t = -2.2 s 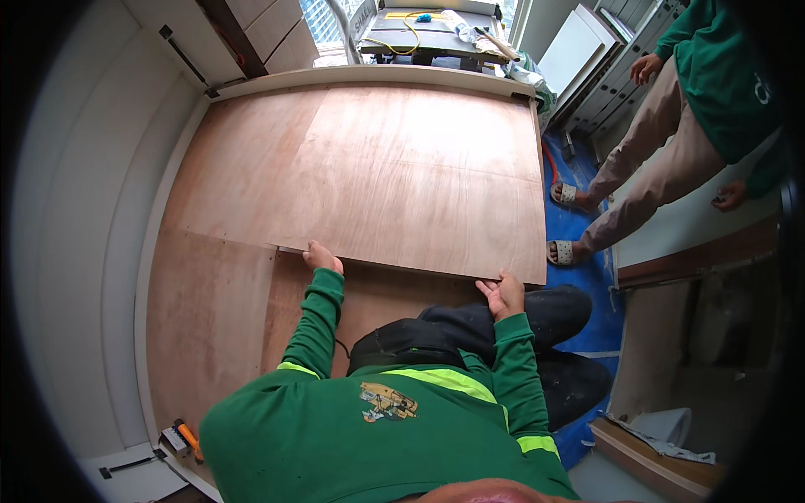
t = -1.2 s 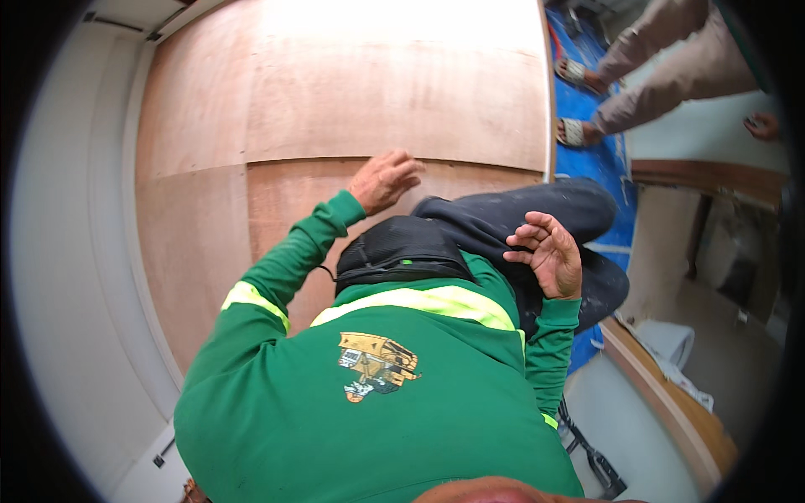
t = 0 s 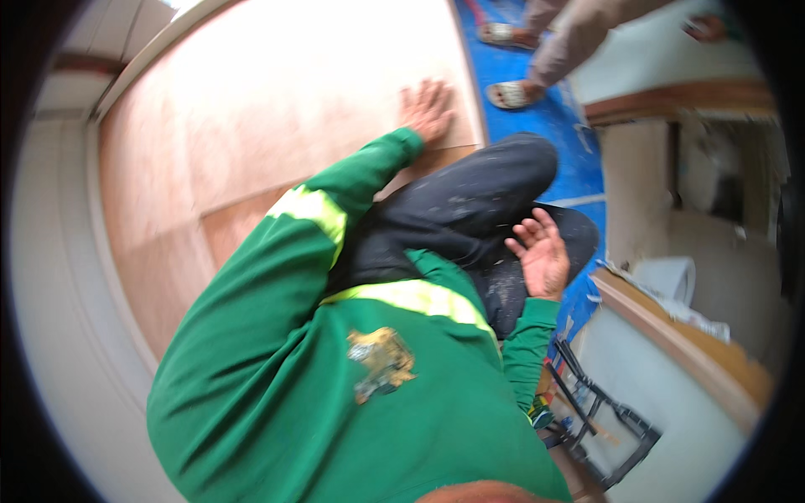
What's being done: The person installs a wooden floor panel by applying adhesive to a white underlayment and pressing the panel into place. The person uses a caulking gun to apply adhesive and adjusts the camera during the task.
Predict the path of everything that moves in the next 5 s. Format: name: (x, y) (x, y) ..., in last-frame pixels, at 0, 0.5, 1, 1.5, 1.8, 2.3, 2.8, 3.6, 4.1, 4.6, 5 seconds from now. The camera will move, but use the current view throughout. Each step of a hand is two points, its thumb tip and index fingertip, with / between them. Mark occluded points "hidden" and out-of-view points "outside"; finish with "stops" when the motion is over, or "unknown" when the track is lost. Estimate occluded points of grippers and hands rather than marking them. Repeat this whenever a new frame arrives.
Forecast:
left hand: (451, 114)/(447, 87) (329, 120)/(304, 91) (247, 147)/(212, 131) (270, 144)/(245, 127) (362, 138)/(347, 104) (297, 119)/(270, 99) (242, 124)/(219, 107) (244, 124)/(215, 122) (217, 85)/(192, 88) (211, 44)/(185, 48) (234, 19)/(204, 28)
right hand: (557, 231)/(537, 210) (561, 225)/(541, 208) (549, 204)/(536, 204) (542, 208)/(529, 208) (538, 210)/(523, 208) outside (384, 89)/(410, 54) (402, 93)/(419, 60) (409, 100)/(423, 68) (409, 103)/(421, 68) (406, 121)/(420, 82)

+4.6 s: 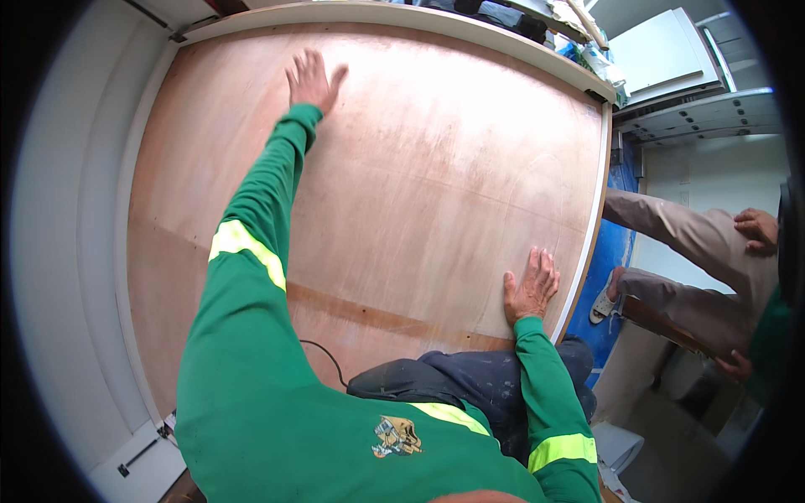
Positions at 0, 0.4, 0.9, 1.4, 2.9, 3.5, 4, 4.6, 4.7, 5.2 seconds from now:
left hand: (347, 69)/(313, 48) (381, 48)/(342, 33) (471, 232)/(477, 191) (464, 215)/(473, 177) (585, 194)/(591, 182) (589, 180)/(600, 164) (552, 225)/(568, 202) (552, 224)/(567, 203) (554, 224)/(568, 203) (508, 230)/(531, 215)
right hand: (510, 273)/(538, 247) (498, 288)/(529, 260) (493, 265)/(524, 243) (602, 299)/(607, 286) (498, 457)/(486, 451) (465, 441)/(455, 429) (382, 447)/(373, 447) (364, 431)/(349, 440) (368, 431)/(352, 439) (343, 438)/(326, 440)

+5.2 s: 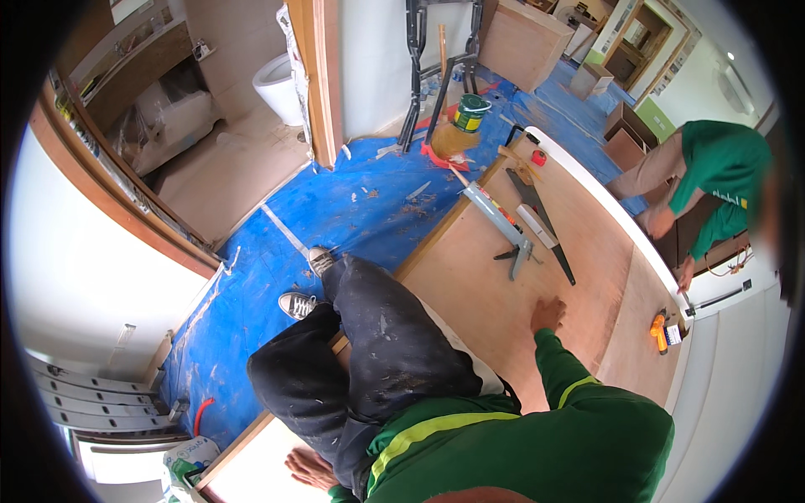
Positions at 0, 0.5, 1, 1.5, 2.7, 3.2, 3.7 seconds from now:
left hand: (313, 452)/(288, 452) (321, 454)/(293, 453) (325, 470)/(300, 471) (319, 459)/(292, 460) outside (357, 467)/(331, 472) (363, 481)/(341, 486)
right hand: (539, 300)/(555, 298) (538, 300)/(556, 302) (541, 299)/(559, 302) (526, 299)/(548, 296) (328, 240)/(334, 224) (391, 224)/(392, 217) (385, 234)/(393, 238)

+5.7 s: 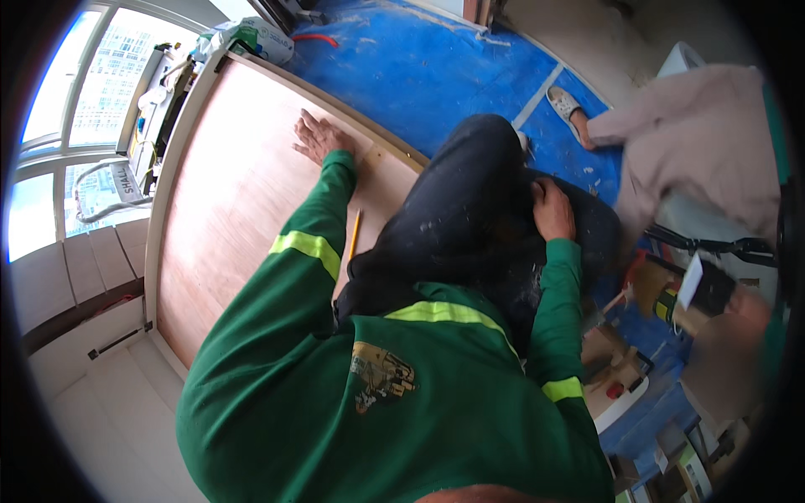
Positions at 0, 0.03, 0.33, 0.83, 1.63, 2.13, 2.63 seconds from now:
left hand: (324, 116)/(301, 108) (323, 116)/(300, 109) (342, 141)/(316, 127) (353, 184)/(343, 164) (503, 198)/(500, 192) (508, 226)/(505, 192) (504, 197)/(502, 191)
right hand: (536, 181)/(539, 181) (534, 180)/(538, 180) (535, 184)/(541, 180) (522, 186)/(530, 182) (514, 194)/(520, 187) (523, 196)/(523, 191) (521, 197)/(524, 192)

